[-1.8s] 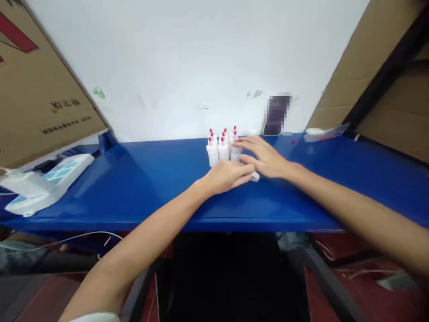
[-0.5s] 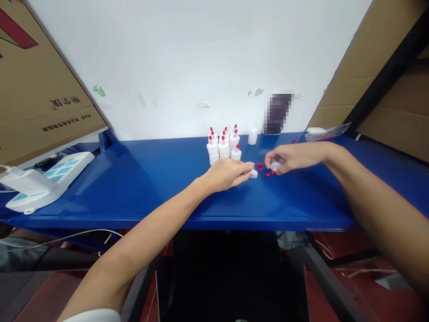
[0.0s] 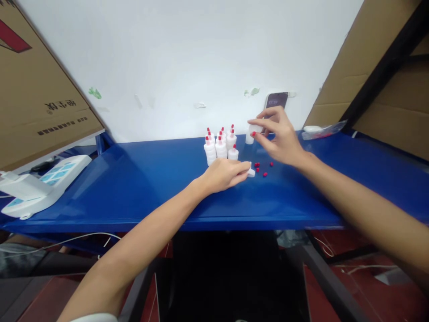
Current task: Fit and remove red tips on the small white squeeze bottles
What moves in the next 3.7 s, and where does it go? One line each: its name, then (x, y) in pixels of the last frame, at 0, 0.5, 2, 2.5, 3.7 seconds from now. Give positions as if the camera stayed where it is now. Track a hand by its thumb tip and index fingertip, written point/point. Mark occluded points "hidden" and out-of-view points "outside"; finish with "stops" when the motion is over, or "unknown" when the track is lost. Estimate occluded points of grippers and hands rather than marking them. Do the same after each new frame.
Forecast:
white nozzle cap with red tip: (255, 130) (237, 139) (231, 143) hidden hidden
white nozzle cap with red tip: (251, 173) (250, 174) (236, 159) (233, 159) (237, 155)
left hand: (246, 173)/(238, 178) (246, 173)/(239, 178) (230, 135)/(229, 151) (229, 138)/(237, 152) (239, 147)/(235, 145)
right hand: (253, 134)/(245, 124) (238, 137)/(237, 137) (243, 161)/(232, 161) (239, 162)/(231, 160) (246, 157)/(246, 160)

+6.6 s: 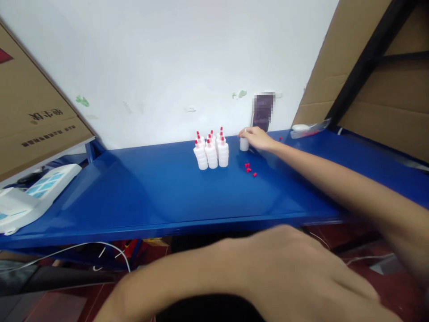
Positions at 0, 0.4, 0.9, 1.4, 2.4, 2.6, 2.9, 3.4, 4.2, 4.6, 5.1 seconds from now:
stack of white nozzle caps: (244, 143) (253, 147) (258, 145) (254, 144) (257, 139) (254, 141) (252, 146) (253, 149) (252, 157) (252, 159) (251, 161)
small red tip: (255, 174) (255, 174) (255, 174) (257, 173) (252, 164) (247, 152) (246, 144) (243, 146) hidden hidden hidden
left hand: outside (249, 168)/(248, 172) (254, 170)/(245, 178) (254, 175)/(258, 174) (253, 166)/(251, 166) (246, 155)/(246, 153) (244, 147)/(243, 144) (242, 150)/(242, 146) (244, 151)/(247, 148) (245, 155)/(247, 149) (246, 157)/(247, 152)
right hand: (241, 134)/(239, 139) (246, 139)/(247, 143) (253, 142)/(254, 146) (247, 145)/(250, 150) (248, 141)/(249, 139) (244, 138)/(249, 145) (243, 137)/(250, 150) (244, 143)/(250, 153) (241, 146)/(251, 162) (242, 149)/(251, 163) (242, 152)/(253, 165)

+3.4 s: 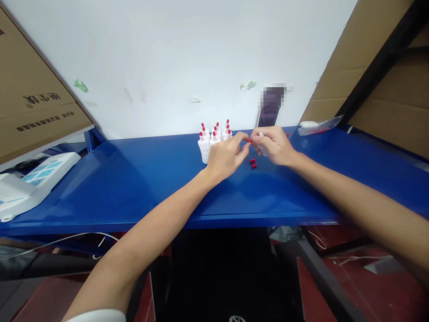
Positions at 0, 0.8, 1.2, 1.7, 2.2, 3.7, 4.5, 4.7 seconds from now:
stack of white nozzle caps: (261, 143) (260, 152) (259, 154) (259, 156) hidden hidden hidden hidden
small red tip: (249, 140) hidden hidden hidden hidden hidden (231, 157) (231, 157)
left hand: (247, 145)/(248, 141) (251, 146)/(254, 143) (251, 150)/(254, 144) (251, 153)/(253, 147) (251, 155)/(252, 148) (241, 157)/(243, 153) (263, 177)/(260, 170) (261, 176)/(257, 173)
right hand: (251, 137)/(257, 148) (248, 140)/(257, 157) (248, 143)/(257, 159) (249, 146)/(259, 160) (249, 149)/(256, 158) (249, 136)/(248, 145) (244, 144)/(245, 151) (244, 145)/(245, 152)

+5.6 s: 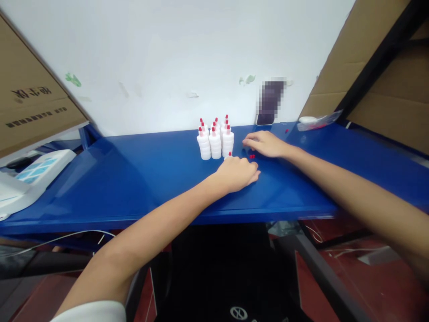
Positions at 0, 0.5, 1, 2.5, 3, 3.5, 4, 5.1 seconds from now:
white nozzle cap: hidden hidden hidden (250, 147) (234, 148) (230, 156) stops
left hand: (258, 172)/(248, 171) (260, 171)/(247, 174) (250, 153)/(242, 156) (242, 142)/(246, 139) (231, 142)/(234, 143) (231, 149)/(235, 146) (248, 145)/(232, 150) (247, 141)/(246, 145)
right hand: (243, 141)/(244, 148) (243, 142)/(245, 150) (240, 139)/(250, 156) (244, 140)/(244, 149) (255, 134)/(260, 146) (251, 133)/(251, 141) (254, 132)/(250, 130) (243, 145)/(256, 150)

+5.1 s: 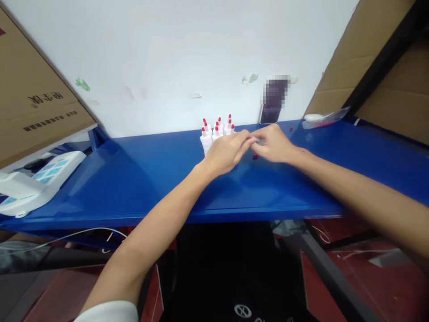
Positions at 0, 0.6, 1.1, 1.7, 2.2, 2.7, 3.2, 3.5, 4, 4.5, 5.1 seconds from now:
stack of white nozzle caps: hidden hidden (254, 142) hidden hidden hidden (265, 148) (264, 148) (263, 147) (265, 148) (269, 150)
small red tip: (255, 157) (255, 157) (255, 157) (255, 157) (255, 157) (255, 157) (256, 157) (255, 157) (253, 155) (247, 148) (249, 149)
left hand: (251, 140)/(250, 144) (246, 134)/(254, 131) (250, 136)/(252, 130) (251, 142)/(250, 141) (251, 147)/(250, 146) (239, 131)/(231, 139) (241, 140)/(232, 142) (244, 140)/(233, 142) (244, 138)/(236, 141) (248, 150)/(253, 144) (248, 148)/(250, 145)
right hand: (246, 144)/(260, 149) (245, 146)/(253, 152) (246, 144)/(254, 151) (247, 143)/(256, 156) (247, 145)/(258, 158) (246, 148)/(250, 148) (254, 160)/(253, 156) (256, 159)/(255, 158) (256, 156)/(254, 157) (248, 150)/(248, 151) (247, 150)/(246, 147)

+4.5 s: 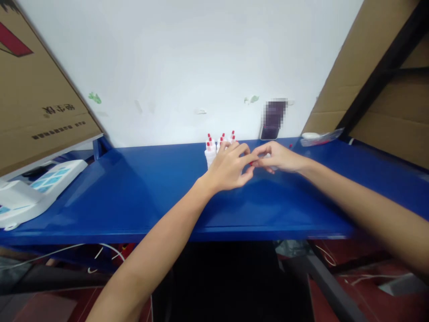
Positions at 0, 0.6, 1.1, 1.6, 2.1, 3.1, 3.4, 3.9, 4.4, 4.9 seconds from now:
left hand: (252, 165)/(257, 159) (252, 163)/(254, 160) (256, 165)/(259, 163) (253, 159)/(256, 155) (251, 159)/(254, 154) (252, 158)/(255, 155) (254, 157)/(255, 155) (255, 159)/(254, 159) (258, 159)/(253, 161) (252, 156)/(247, 161)
right hand: (252, 165)/(252, 166) (252, 164)/(250, 161) (254, 166)/(246, 152) (251, 160)/(247, 158) (247, 162)/(255, 166) (249, 158)/(255, 160) (253, 156)/(255, 160) (254, 156)/(255, 159) (255, 155)/(248, 150) (250, 156)/(242, 151)

